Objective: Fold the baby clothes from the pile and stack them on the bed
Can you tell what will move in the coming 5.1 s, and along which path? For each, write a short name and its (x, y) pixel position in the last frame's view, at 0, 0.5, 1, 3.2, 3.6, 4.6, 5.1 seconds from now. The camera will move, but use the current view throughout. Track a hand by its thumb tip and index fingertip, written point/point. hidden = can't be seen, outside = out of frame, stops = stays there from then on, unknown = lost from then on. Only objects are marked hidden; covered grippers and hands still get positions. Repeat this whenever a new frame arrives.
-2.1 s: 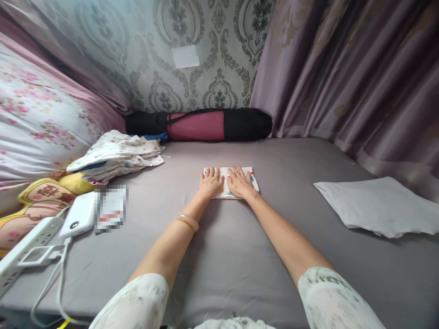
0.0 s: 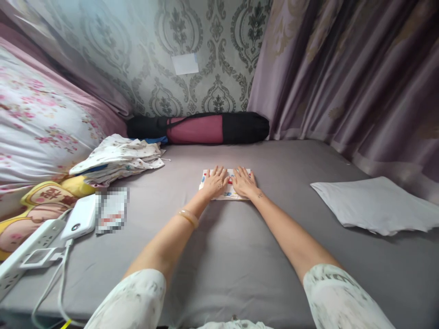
folded white garment with colorful letters: (228, 185) (228, 185) (228, 185) (287, 185) (352, 195) (364, 201) (361, 205)
left hand: (228, 178)/(227, 171) (224, 178)/(221, 171) (221, 183)/(217, 175) (271, 176)/(263, 177) (327, 187)/(319, 187) unknown
right hand: (233, 177)/(234, 170) (226, 180)/(225, 171) (226, 186)/(225, 177) (320, 186)/(314, 185) (398, 191)/(391, 189) (432, 194)/(419, 193) (388, 188)/(387, 184)

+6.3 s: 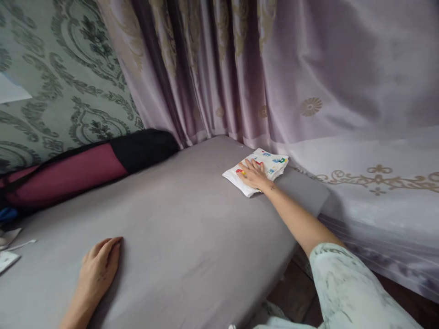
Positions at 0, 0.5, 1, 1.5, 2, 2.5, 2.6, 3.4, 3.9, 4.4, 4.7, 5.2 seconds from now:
white printed long-sleeve baby shirt: hidden outside outside outside outside outside outside (9, 252) (83, 255) (118, 230) (104, 249) (127, 256)
left hand: (119, 247)/(122, 240) (120, 245)/(125, 238) (117, 244)/(125, 236) (109, 246)/(118, 239) outside outside outside (14, 225)/(16, 218) (107, 214)/(110, 209) (117, 232)/(118, 220) (104, 229)/(107, 219) (140, 224)/(145, 225)
right hand: (238, 173)/(239, 165) (239, 172)/(240, 165) (194, 186)/(192, 182) (160, 208)/(160, 201) (161, 208)/(160, 201) (160, 208)/(160, 201) (160, 208)/(160, 201) (160, 208)/(159, 202) (125, 216)/(129, 218) (139, 198)/(137, 197) (146, 210)/(155, 211) (153, 221)/(153, 217)

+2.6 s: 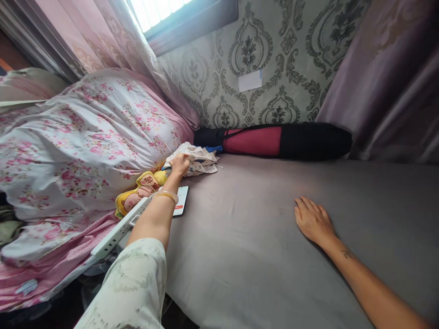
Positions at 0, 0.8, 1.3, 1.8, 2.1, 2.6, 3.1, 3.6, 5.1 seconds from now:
white printed long-sleeve baby shirt: (191, 156) (247, 177) (268, 207) (297, 211) (308, 226) (314, 246) (307, 227) (311, 222) (288, 203)
left hand: (187, 161)/(188, 156) (244, 163)/(243, 159) (284, 189)/(283, 186) (275, 204)/(281, 197) (286, 201)/(288, 194) (308, 219)/(307, 222) (278, 202)/(274, 205) (275, 213)/(272, 205) (249, 149)/(243, 150)
right hand: (298, 209)/(296, 200) (298, 208)/(295, 201) (283, 196)/(280, 198) (311, 194)/(303, 189) (332, 215)/(327, 219) (327, 229)/(316, 221) (329, 205)/(331, 211) (341, 201)/(339, 205) (366, 147)/(354, 152)

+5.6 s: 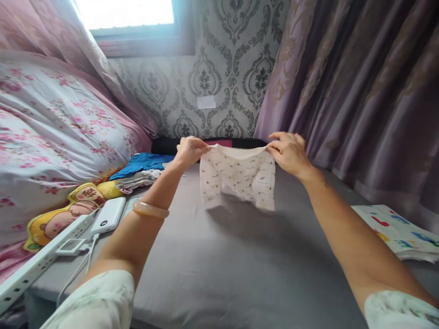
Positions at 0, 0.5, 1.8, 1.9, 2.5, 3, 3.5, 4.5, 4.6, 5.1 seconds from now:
white printed long-sleeve baby shirt: (237, 174) (236, 172) (233, 208) (232, 220) (232, 228) (232, 218) (231, 205) stops
right hand: (268, 145)/(265, 149) (268, 148)/(264, 152) (270, 171)/(269, 176) (262, 181)/(264, 186) (252, 194)/(252, 198) (248, 188)/(249, 189) (245, 181)/(247, 182) (235, 187)/(238, 182) (239, 184)/(240, 179) (286, 203)/(287, 207)

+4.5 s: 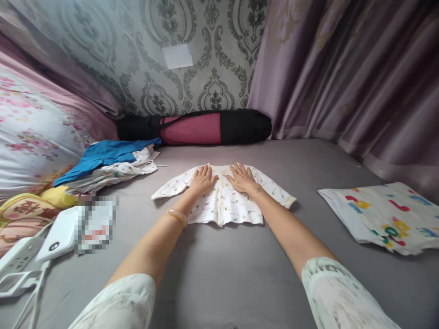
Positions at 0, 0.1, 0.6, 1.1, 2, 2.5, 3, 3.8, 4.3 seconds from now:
left hand: (217, 176)/(211, 168) (216, 176)/(211, 168) (216, 176)/(210, 169) (242, 177)/(247, 172) (258, 181)/(255, 172) (261, 184)/(255, 173) stops
right hand: (226, 175)/(230, 167) (231, 170)/(232, 163) (287, 188)/(288, 192) (284, 192)/(285, 192) (299, 183)/(293, 171) (303, 182)/(296, 174) (281, 176)/(277, 168) (269, 179)/(270, 174) (282, 178)/(286, 175)

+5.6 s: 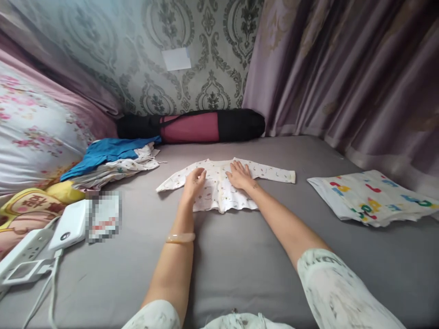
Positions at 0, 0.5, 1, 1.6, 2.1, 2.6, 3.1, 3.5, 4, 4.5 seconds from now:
left hand: (204, 172)/(206, 170) (169, 173)/(170, 173) (159, 182)/(158, 185) (171, 184)/(169, 183) (168, 174)/(164, 174) (154, 169)/(155, 170) (155, 170)/(154, 171) (157, 173)/(156, 174) (151, 171)/(147, 173) (176, 193)/(173, 198)
right hand: (227, 172)/(231, 164) (225, 171)/(231, 164) (216, 168)/(215, 164) (197, 169)/(193, 167) (195, 170)/(194, 166) (194, 169)/(195, 163) (190, 171)/(192, 164) (190, 172)/(192, 166) (219, 162)/(217, 157) (258, 191)/(260, 196)

